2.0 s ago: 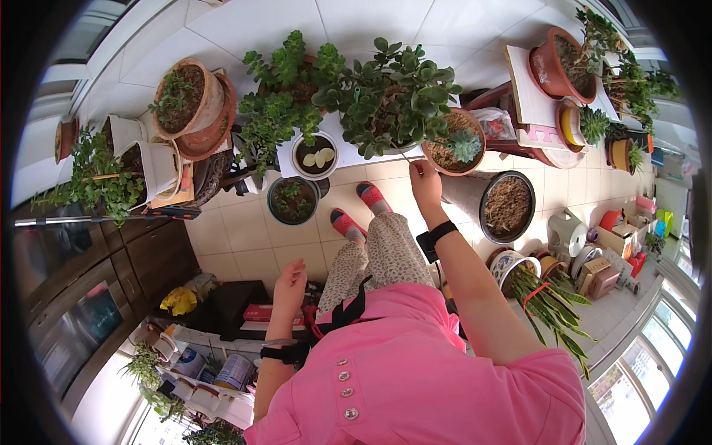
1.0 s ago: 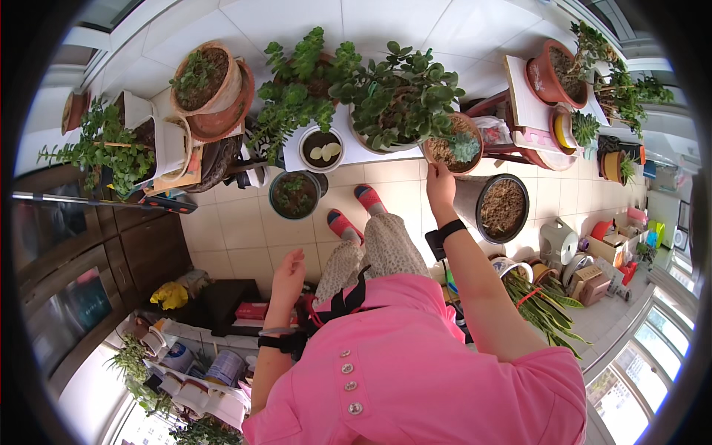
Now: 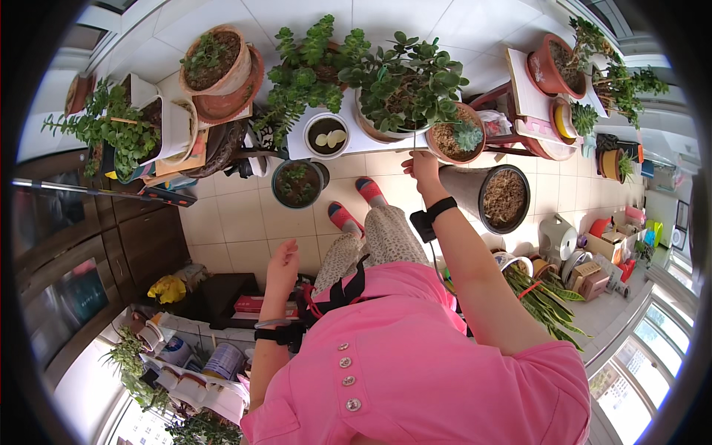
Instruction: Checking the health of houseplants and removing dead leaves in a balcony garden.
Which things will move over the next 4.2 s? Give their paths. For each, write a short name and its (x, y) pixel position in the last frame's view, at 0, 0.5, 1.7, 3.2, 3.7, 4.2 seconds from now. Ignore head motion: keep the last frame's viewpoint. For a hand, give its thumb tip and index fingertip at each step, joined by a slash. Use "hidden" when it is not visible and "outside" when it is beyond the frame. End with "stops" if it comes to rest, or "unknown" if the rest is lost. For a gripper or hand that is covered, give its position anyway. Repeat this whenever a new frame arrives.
thin wooden stick: (415, 141) (402, 145) (261, 216) (202, 106) (192, 118) (196, 114)
left hand: (295, 253)/(294, 242) (290, 255)/(289, 243) (254, 208)/(240, 176) (205, 103)/(204, 100) (197, 108)/(198, 105) (198, 108)/(198, 104)
right hand: (413, 151)/(407, 153) (405, 155)/(403, 158) (251, 193)/(254, 209) (245, 66)/(246, 72) stops

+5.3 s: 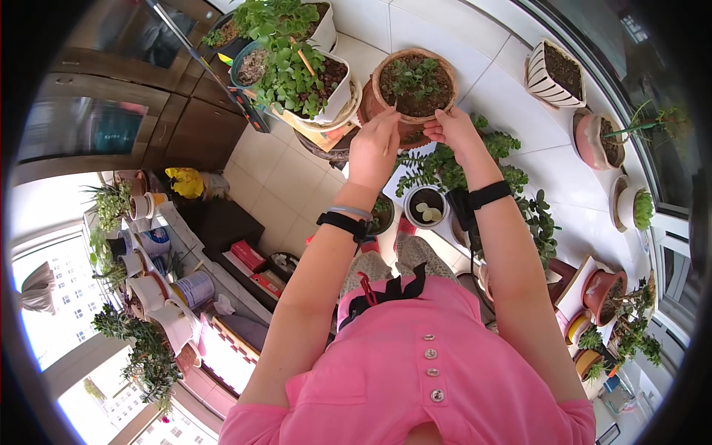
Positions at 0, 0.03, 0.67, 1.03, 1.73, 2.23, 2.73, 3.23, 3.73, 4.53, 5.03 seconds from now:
thin wooden stick: (395, 108) (395, 108) (391, 111) (397, 114) (371, 130) (375, 129) (371, 121) (361, 123) (373, 119) (398, 107) (404, 111)
left hand: (394, 126)/(396, 116) (395, 127)/(397, 116) (394, 123)/(395, 113) (399, 129)/(400, 120) (383, 125)/(385, 116) (384, 125)/(388, 115) (376, 121)/(381, 112) (370, 117)/(374, 109) (375, 120)/(379, 112) (393, 121)/(397, 113) (397, 125)/(401, 118)

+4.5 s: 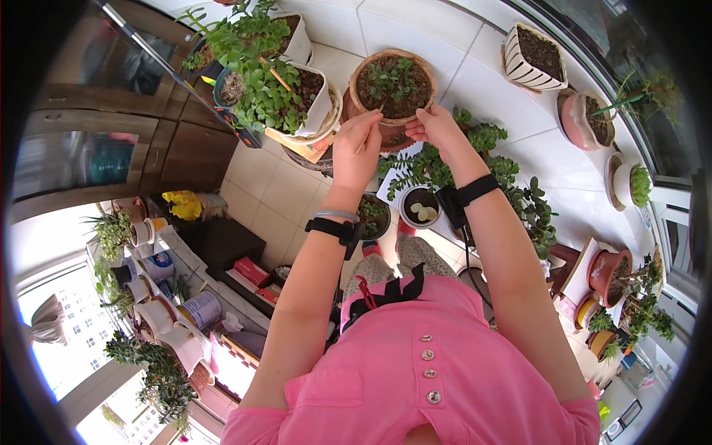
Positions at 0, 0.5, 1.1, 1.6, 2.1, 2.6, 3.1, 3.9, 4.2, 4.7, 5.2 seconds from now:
left hand: (376, 127)/(379, 118) (380, 130)/(384, 123) (383, 127)/(386, 118) (383, 131)/(386, 121) (394, 131)/(395, 116) (391, 129)/(392, 113) (391, 127)/(392, 112) (393, 140)/(392, 122) (390, 135)/(391, 118) (386, 131)/(388, 120) (378, 135)/(381, 125)

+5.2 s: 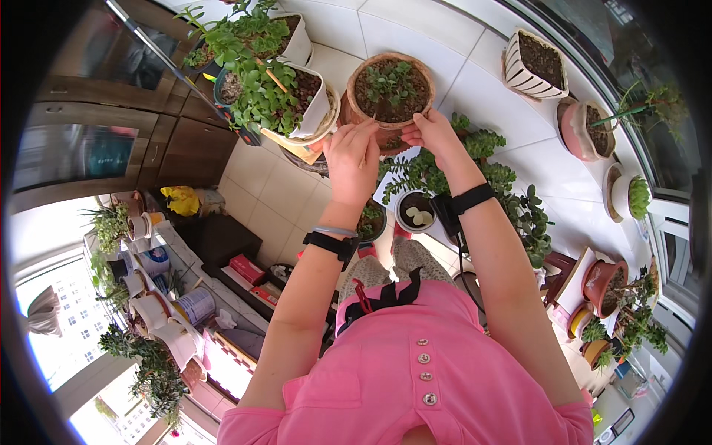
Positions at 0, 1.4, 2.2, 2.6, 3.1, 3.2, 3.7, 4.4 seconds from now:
thin wooden stick: (373, 119) (354, 112) (360, 137) (376, 124) (358, 139) (371, 136) (371, 126) (347, 128)
left hand: (373, 139)/(376, 128) (351, 122)/(355, 116) (363, 134)/(367, 127) (372, 137)/(376, 129) (367, 137)/(366, 132) (374, 136)/(373, 132) (375, 125)/(373, 122) (361, 119)/(359, 121)

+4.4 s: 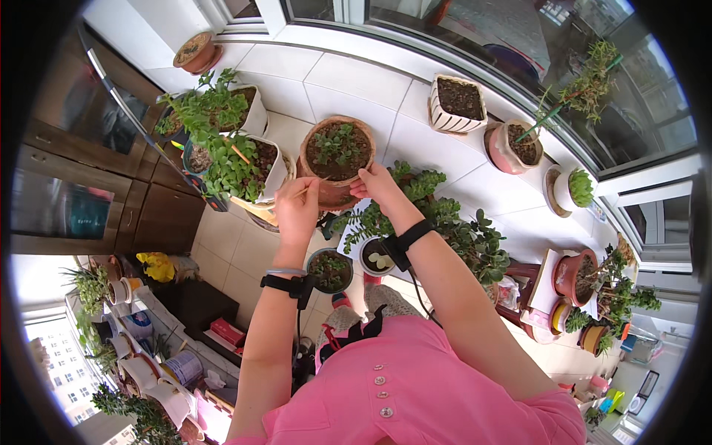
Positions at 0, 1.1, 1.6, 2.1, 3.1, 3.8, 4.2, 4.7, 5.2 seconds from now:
thin wooden stick: (304, 190) (327, 246) (321, 226) (333, 181) hidden hidden hidden hidden hidden
left hand: (314, 181)/(313, 183) (328, 264)/(326, 248) (301, 253)/(293, 235) (270, 319)/(264, 309) (270, 334)/(241, 320) (385, 363)/(362, 348) (410, 369)/(406, 348) (411, 363)/(417, 339) (447, 364)/(458, 343)
right hand: (361, 168)/(355, 171) (318, 291)/(322, 298) (320, 255)/(324, 260) (338, 199)/(343, 203) (366, 287)/(368, 266) (444, 356)/(442, 339) (478, 372)/(480, 358) (503, 385)/(504, 377) (506, 403)/(507, 396)

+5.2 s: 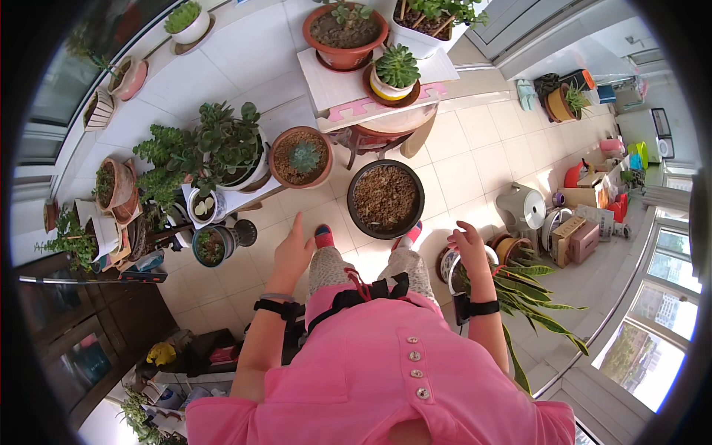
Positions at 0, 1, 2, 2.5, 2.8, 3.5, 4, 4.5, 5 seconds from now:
left hand: (312, 241)/(299, 213) (432, 204)/(426, 171) (545, 127)/(546, 110) (556, 97)/(560, 88) (581, 128)/(583, 127) (598, 190)/(598, 192) (593, 128)/(593, 128) (597, 121)/(596, 121) (601, 130)/(600, 130)
right hand: (456, 231)/(456, 222) (508, 214)/(506, 206) (569, 195)/(566, 196) (581, 182)/(575, 186) (587, 194)/(580, 198) (593, 205)/(589, 209) (585, 209)/(580, 213) (588, 196)/(582, 199) (578, 199)/(572, 199)

